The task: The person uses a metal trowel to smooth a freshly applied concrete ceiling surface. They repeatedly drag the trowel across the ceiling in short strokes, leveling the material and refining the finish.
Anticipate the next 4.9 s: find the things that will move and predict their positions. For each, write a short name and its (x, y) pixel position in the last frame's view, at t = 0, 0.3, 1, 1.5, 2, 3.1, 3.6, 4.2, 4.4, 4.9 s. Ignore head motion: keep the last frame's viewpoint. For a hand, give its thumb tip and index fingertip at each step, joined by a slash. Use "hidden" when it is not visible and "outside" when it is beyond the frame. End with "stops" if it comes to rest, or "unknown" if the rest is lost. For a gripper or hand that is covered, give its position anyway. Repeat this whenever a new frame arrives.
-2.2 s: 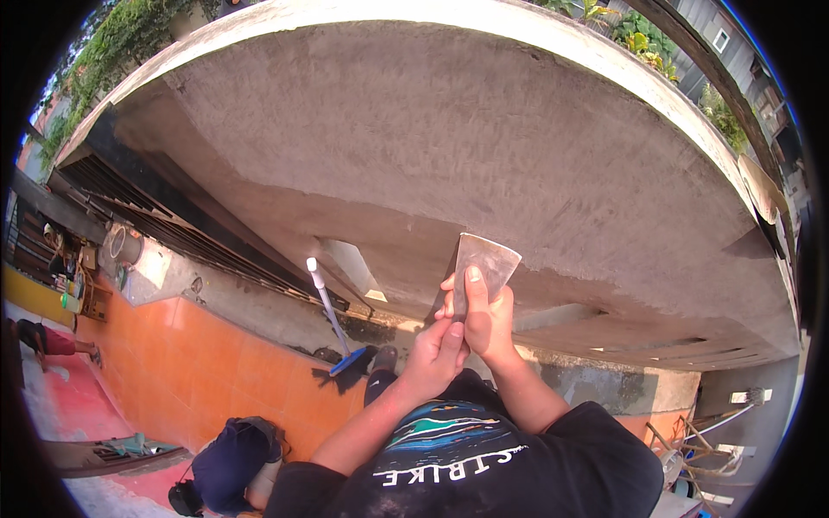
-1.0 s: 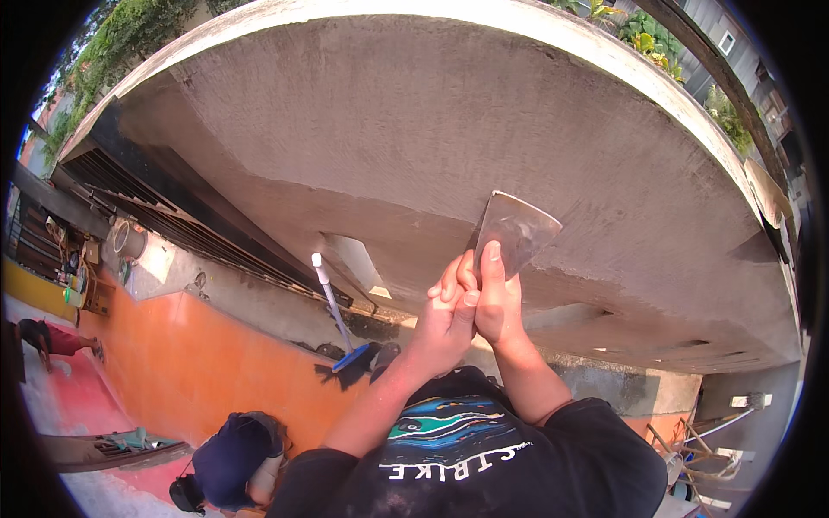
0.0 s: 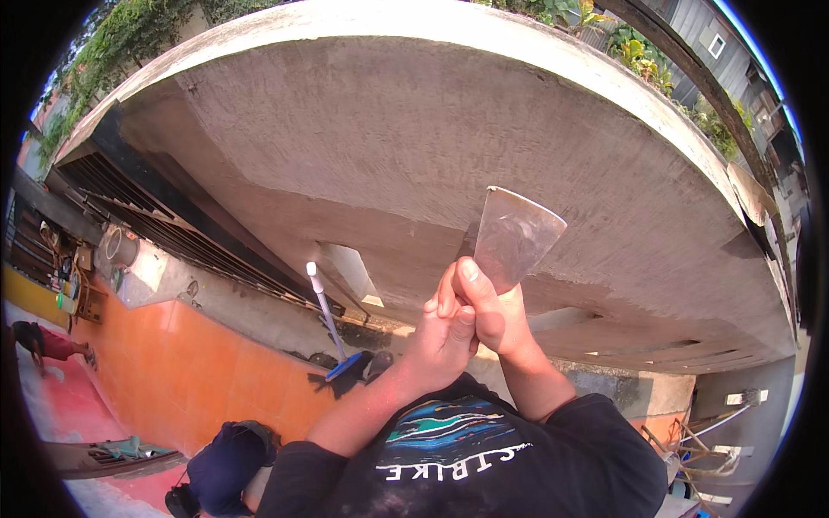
metal trowel with wooden handle: (503, 259) (476, 291) (472, 294) (501, 244) (478, 286) (476, 284) (477, 290) (479, 297) (479, 293) (508, 268)
left hand: (467, 308)/(481, 317) (448, 330)/(463, 347) (443, 329)/(463, 349) (452, 295)/(473, 299) (449, 315)/(467, 329) (444, 324)/(470, 329) (444, 317)/(467, 328) (452, 333)/(469, 329) (450, 330)/(464, 331) (485, 334)/(487, 316)
right hand: (464, 261)/(453, 304) (445, 293)/(438, 326) (436, 294)/(435, 327) (454, 250)/(452, 287) (439, 278)/(439, 309) (441, 289)/(444, 320) (444, 288)/(444, 315) (440, 295)/(444, 324) (444, 290)/(444, 320) (458, 269)/(459, 302)

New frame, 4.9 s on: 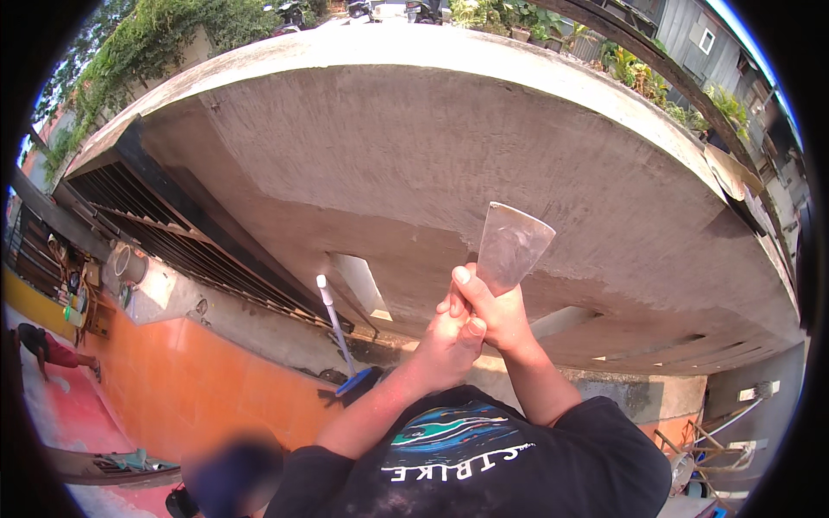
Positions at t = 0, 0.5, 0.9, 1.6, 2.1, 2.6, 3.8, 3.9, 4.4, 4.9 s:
metal trowel with wooden handle: (503, 264) (481, 263) (473, 292) (468, 294) (471, 270) (472, 303) (461, 378) (464, 366) (469, 299) (467, 300)
left hand: (483, 324)/(488, 313) (481, 319)/(470, 296) (478, 351)/(467, 326) (479, 363)/(452, 304) (489, 335)/(459, 280) (476, 382)/(468, 345) (444, 350)/(453, 359) (455, 333)/(466, 343) (471, 293)/(485, 313) (469, 295)/(486, 316)
right hand: (457, 266)/(460, 298) (441, 264)/(448, 288) (436, 298)/(443, 319) (428, 295)/(432, 315) (427, 266)/(436, 287) (433, 300)/(435, 322) (427, 383)/(421, 378) (440, 374)/(434, 369) (449, 348)/(463, 327) (444, 351)/(460, 338)

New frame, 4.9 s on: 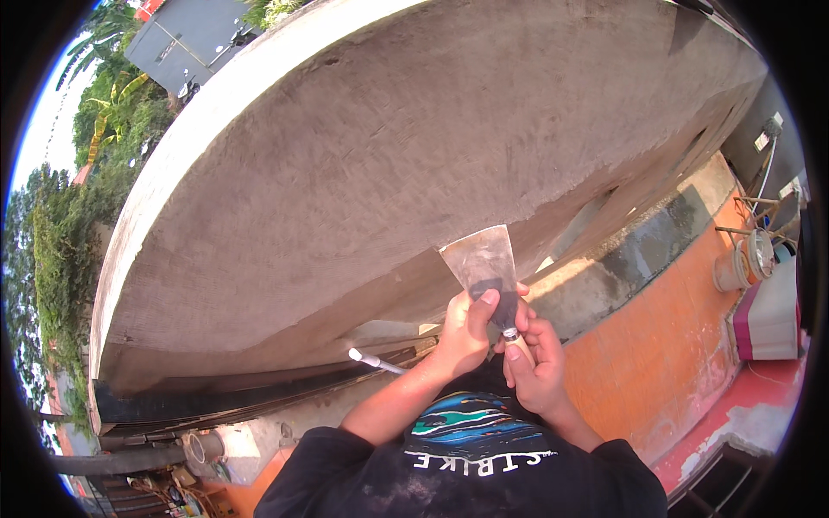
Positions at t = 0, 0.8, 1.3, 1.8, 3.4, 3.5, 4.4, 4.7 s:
metal trowel with wooden handle: (492, 287) (490, 267) (493, 285) (494, 270) (498, 287) (496, 289) (485, 285) (500, 229)
left hand: (491, 286)/(522, 288) (492, 276)/(524, 277) (490, 286)/(524, 293) (492, 275)/(527, 279) (494, 275)/(532, 288) (492, 277)/(529, 289) (482, 272)/(519, 285) (486, 242)/(539, 263)
right hand: (508, 348)/(514, 324) (514, 325)/(512, 310) (512, 336)/(513, 328) (522, 324)/(518, 309) (520, 326)/(517, 321) (518, 329)/(515, 325) (501, 322)/(502, 316) (515, 301)/(517, 291)

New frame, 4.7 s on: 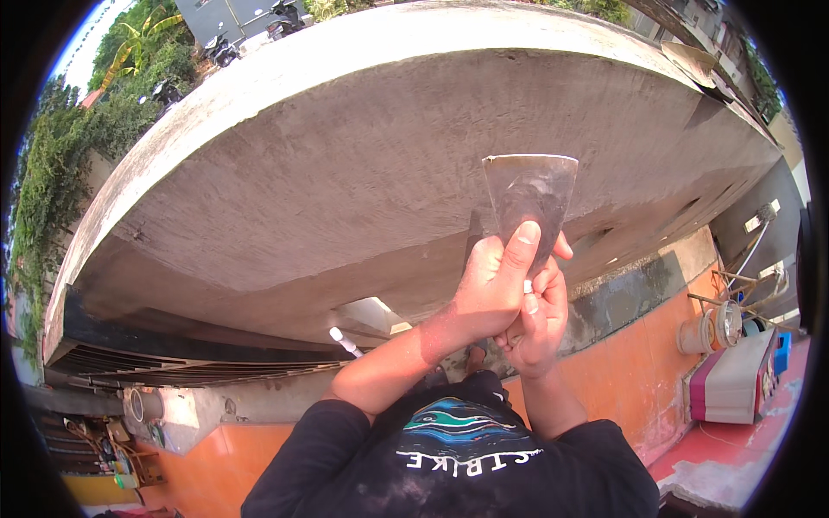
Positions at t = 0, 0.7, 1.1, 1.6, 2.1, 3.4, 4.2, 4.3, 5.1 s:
metal trowel with wooden handle: (530, 228) (506, 226) (498, 285) (518, 224) (499, 281) (499, 284) (494, 281) stops
left hand: (526, 230)/(555, 261) (507, 232)/(534, 262) (498, 276)/(523, 301) (512, 236)/(537, 274) (501, 275)/(522, 301) (501, 270)/(523, 299) (493, 274)/(516, 302) (497, 267)/(516, 297) (498, 260)/(519, 289)
right hand: (526, 293)/(528, 286) (512, 295)/(514, 287) (502, 331)/(505, 329) (513, 300)/(519, 294) (502, 329)/(507, 328) (504, 326)/(507, 325) (499, 328)/(499, 327) (497, 321)/(495, 321) (499, 313)/(495, 310)

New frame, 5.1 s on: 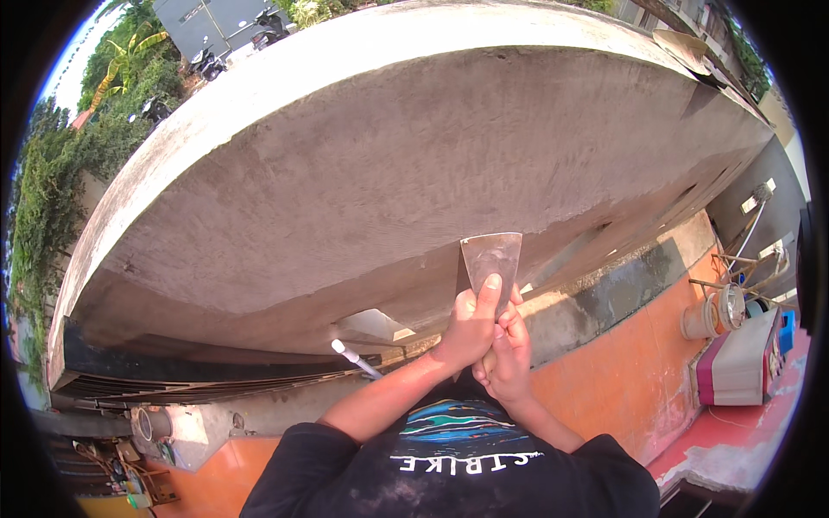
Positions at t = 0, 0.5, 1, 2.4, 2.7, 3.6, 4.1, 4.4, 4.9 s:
metal trowel with wooden handle: (494, 282) (498, 286) (514, 260) (501, 268) (487, 286) (488, 285) (487, 294) (485, 289) (490, 286)
left hand: (498, 266)/(520, 293) (499, 276)/(522, 305) (510, 253)/(536, 288) (505, 253)/(527, 291) (489, 277)/(510, 309) (494, 266)/(510, 301) (487, 280)/(508, 313) (485, 277)/(507, 310) (493, 274)/(513, 306)
right hand: (501, 319)/(497, 315) (508, 331)/(506, 329) (517, 316)/(516, 313) (506, 317)/(507, 316) (493, 332)/(492, 333) (494, 326)/(489, 322) (494, 342)/(492, 340) (492, 341)/(489, 339) (506, 331)/(499, 333)

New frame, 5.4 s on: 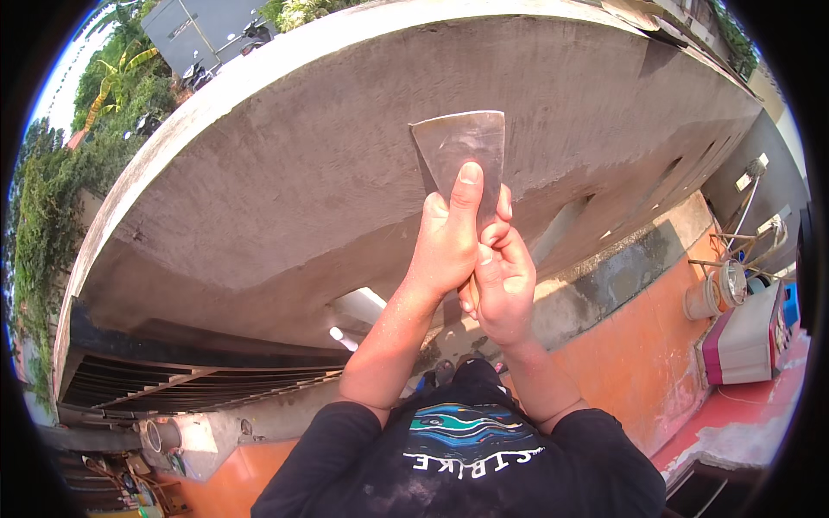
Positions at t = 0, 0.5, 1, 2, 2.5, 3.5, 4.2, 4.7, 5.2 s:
metal trowel with wooden handle: (469, 185) (471, 250) (490, 224) (470, 247) (476, 249) (477, 299) (469, 251) (459, 231) (469, 242)
left hand: (468, 178)/(495, 226) (471, 238)/(494, 274) (489, 210)/(510, 254) (474, 222)/(497, 262) (477, 233)/(501, 275) (472, 312)/(487, 319) (483, 303)/(496, 308) (472, 291)/(488, 301) (483, 290)/(500, 303)
right hand: (484, 252)/(481, 250) (485, 300)/(483, 297) (501, 279)/(495, 279) (485, 285)/(482, 283) (492, 298)/(489, 295) (497, 301)/(474, 313) (468, 240)/(442, 267) (456, 221)/(431, 251) (462, 224)/(442, 257)

